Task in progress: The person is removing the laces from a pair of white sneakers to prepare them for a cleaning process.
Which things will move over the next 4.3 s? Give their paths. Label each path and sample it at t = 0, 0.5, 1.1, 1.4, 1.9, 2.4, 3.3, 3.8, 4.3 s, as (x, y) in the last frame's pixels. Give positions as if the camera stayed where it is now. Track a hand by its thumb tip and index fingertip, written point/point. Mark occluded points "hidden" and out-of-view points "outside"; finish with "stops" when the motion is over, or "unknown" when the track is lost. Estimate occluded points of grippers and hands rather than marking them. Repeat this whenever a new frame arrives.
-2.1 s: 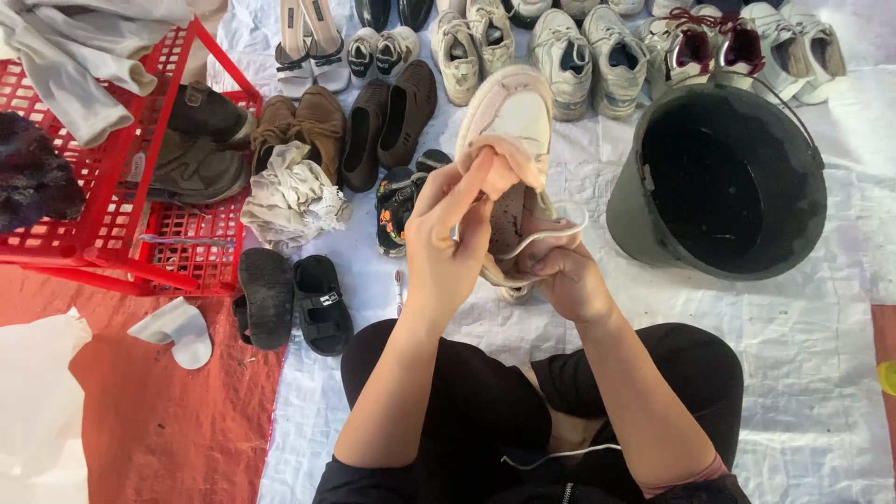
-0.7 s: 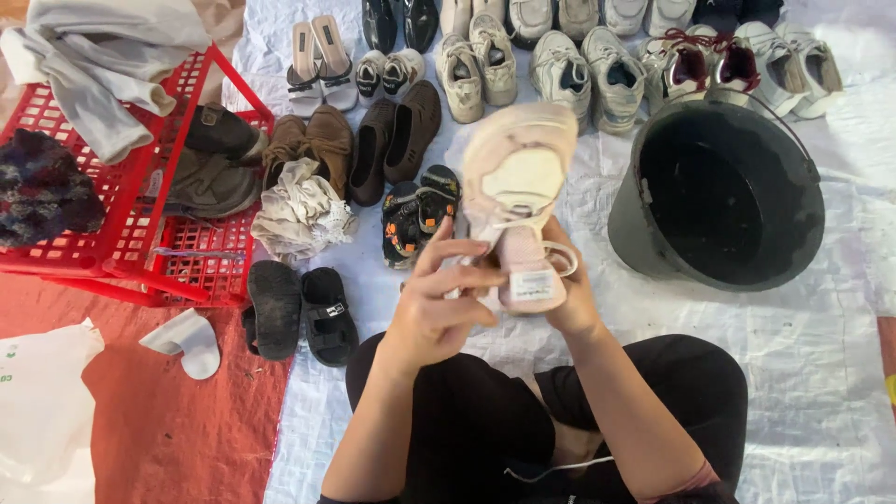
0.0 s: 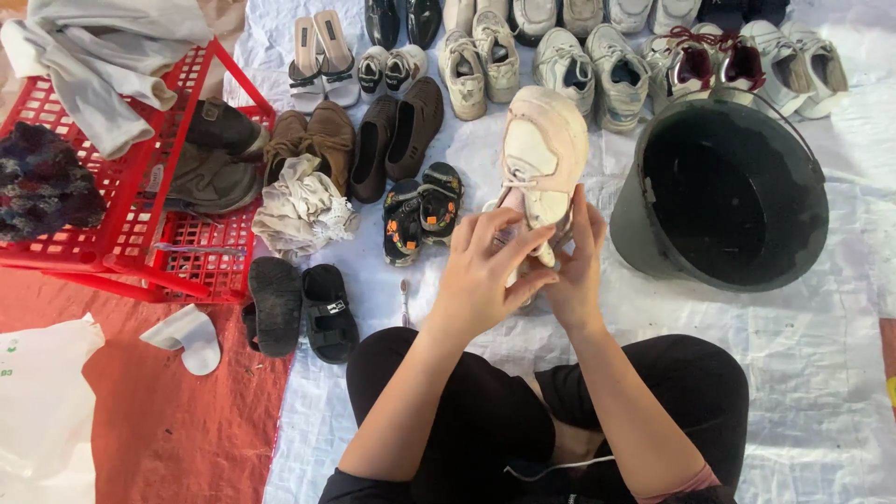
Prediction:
white and pink sneaker: (540, 171) (540, 175) (502, 203) (488, 227) (489, 229) (485, 240) (484, 237) (494, 234) (538, 219)
white shoelace: (518, 185) (526, 231) (516, 235) (524, 251) (510, 248) (501, 260) (494, 261) (492, 240) (519, 234)
left hand: (556, 274)/(550, 229) (519, 301)/(534, 299) (481, 222)/(497, 214) (480, 231)/(484, 231) (509, 270)/(507, 257) (493, 263)/(493, 262) (489, 254)/(487, 249) (479, 267)/(483, 276) (496, 266)/(503, 273)
right hand: (528, 259)/(583, 192) (538, 253)/(595, 190) (530, 261)/(528, 222) (531, 259)/(518, 224) (524, 270)/(520, 239) (516, 293)/(505, 255) (499, 277)/(496, 251) (532, 239)/(529, 235) (573, 224)/(567, 224)

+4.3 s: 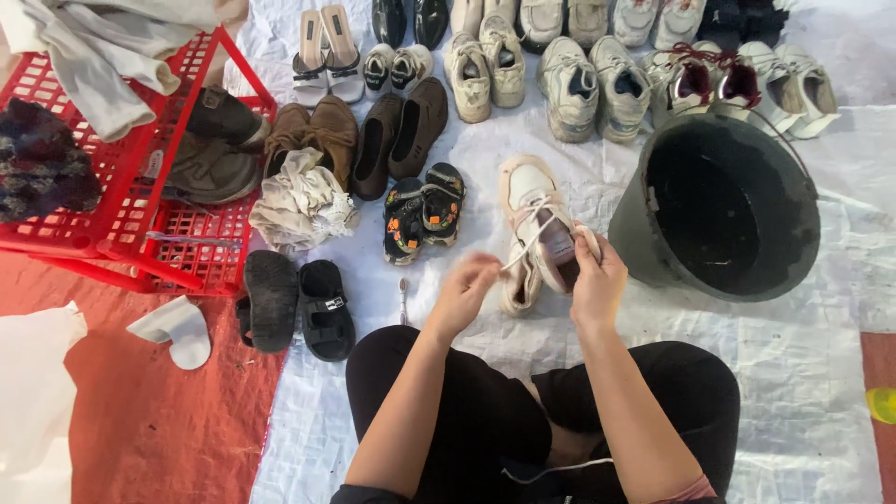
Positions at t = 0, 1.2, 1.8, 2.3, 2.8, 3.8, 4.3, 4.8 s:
white and pink sneaker: (543, 224) (489, 254) (500, 269) (496, 276) (492, 278) (473, 267) (457, 250) (478, 264)
white shoelace: (524, 238) (504, 271) (512, 284) (504, 302) (502, 301) (491, 283) (473, 270) (485, 286)
left hand: (500, 269)/(507, 276) (477, 245)/(468, 223) (489, 252)/(472, 209) (485, 262)/(461, 210) (474, 258)/(451, 208) (448, 246)/(433, 206) (432, 242)/(420, 217) (461, 240)/(449, 206)
right hand: (578, 231)/(571, 230) (524, 283)/(515, 270) (516, 281)/(517, 277) (522, 307)/(518, 311) (525, 294)/(519, 307) (521, 304)/(515, 306) (560, 275)/(555, 271) (496, 263)/(500, 261)

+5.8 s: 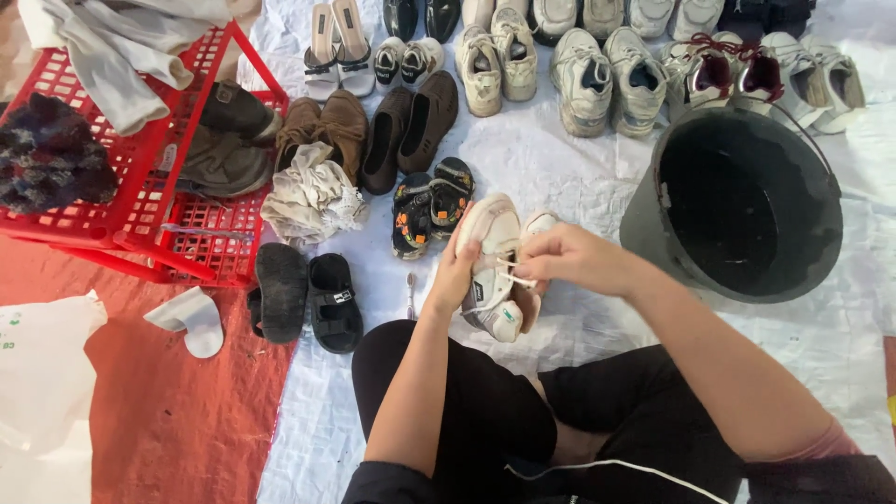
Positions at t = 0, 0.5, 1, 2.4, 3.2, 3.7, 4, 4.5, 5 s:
white and pink sneaker: (494, 267) (498, 266) (495, 266) (492, 264) (478, 251) (492, 260) (492, 261) (500, 268) (493, 261)
white shoelace: (507, 273) (478, 306) (505, 259) (526, 258) (543, 250) (512, 248) (515, 253) (510, 264) (500, 260)
left hand: (477, 235)/(471, 200) (489, 237)/(471, 201) (474, 233)/(473, 217) (480, 238)/(461, 196) (451, 235)/(445, 216) (459, 231)/(465, 207) (459, 229)/(463, 203) (471, 233)/(466, 206) (463, 232)/(448, 210)
right hand: (513, 275)/(533, 291) (511, 290)/(493, 296) (517, 279)/(522, 255) (540, 254)/(543, 262) (579, 237)/(580, 247) (508, 256)/(509, 244) (509, 265)/(512, 250) (513, 276)/(523, 267) (509, 279)/(506, 271)

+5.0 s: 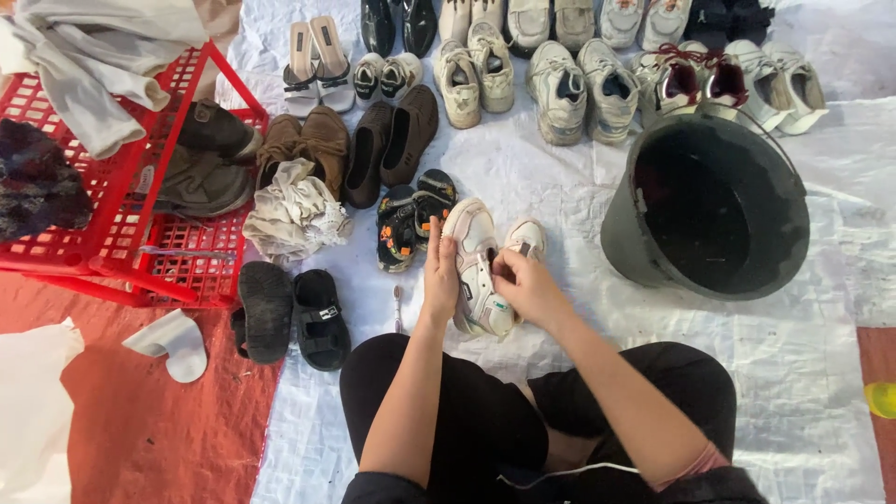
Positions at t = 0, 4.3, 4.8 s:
white and pink sneaker: (477, 267) (451, 248) (460, 245)
white shoelace: (484, 266) (472, 240) (474, 235)
left hand: (447, 240)/(431, 219) (416, 222)/(416, 209) (426, 200)/(430, 212)

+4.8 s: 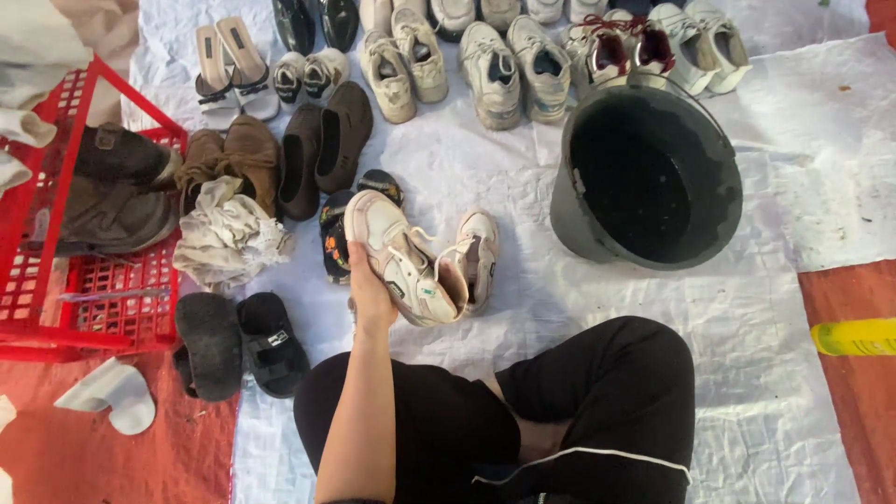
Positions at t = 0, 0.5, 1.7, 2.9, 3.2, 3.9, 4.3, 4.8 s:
white and pink sneaker: (400, 258) (401, 259) (420, 271) (432, 274) (429, 267) (423, 275) (421, 269) (424, 277)
white shoelace: (414, 245) (413, 248) (428, 273) (446, 279) (450, 272) (448, 282) (459, 300) (434, 280)
left hand: (353, 217)/(367, 225) (353, 245)/(382, 229) (382, 225)/(403, 225) (407, 246)/(405, 220) (414, 253)/(401, 216) (396, 249)/(388, 219) (396, 250)/(374, 219) (391, 240)/(392, 213)

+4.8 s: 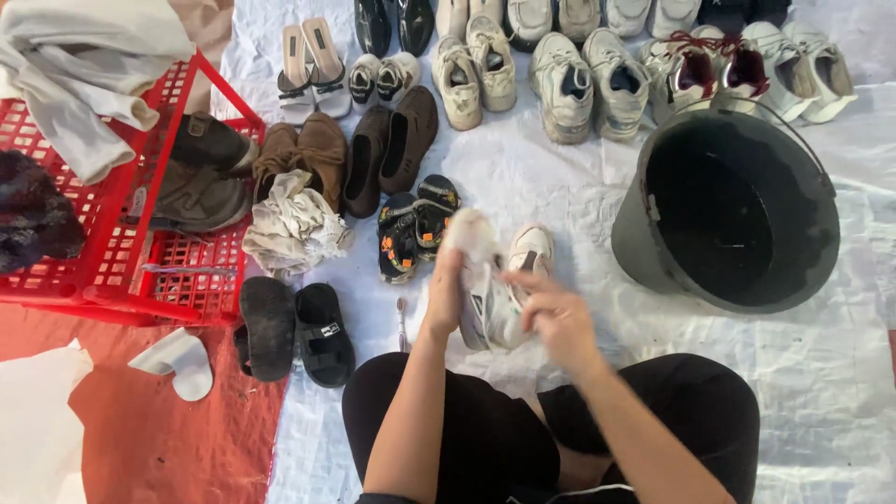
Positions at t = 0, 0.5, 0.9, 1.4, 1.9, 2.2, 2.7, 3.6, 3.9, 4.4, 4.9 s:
white and pink sneaker: (483, 283) (475, 278) (486, 277) (485, 271) (493, 274) (497, 279) (497, 287) (499, 279) (506, 265) (516, 273) (556, 271)
white shoelace: (493, 287) (534, 333) (495, 292) (497, 296) (506, 295) (507, 302) (504, 297) (501, 299) (514, 272) (532, 305) (501, 284)
left hand: (456, 243)/(456, 216) (444, 246)/(461, 233) (469, 260)/(463, 223) (471, 273)/(463, 221) (480, 273)/(473, 226) (483, 273)/(479, 232) (465, 254)/(486, 238) (481, 254)/(483, 231) (519, 271)/(512, 268) (522, 281)/(514, 274) (468, 267)/(473, 269)
right hand: (537, 325)/(523, 335) (555, 315)/(533, 335) (509, 278)/(516, 276) (509, 281)/(517, 281) (515, 280)/(521, 279) (517, 301)/(515, 296) (520, 287)/(526, 269) (530, 271)/(535, 237) (525, 266)/(541, 238) (535, 285)/(545, 237) (604, 261)/(626, 224)

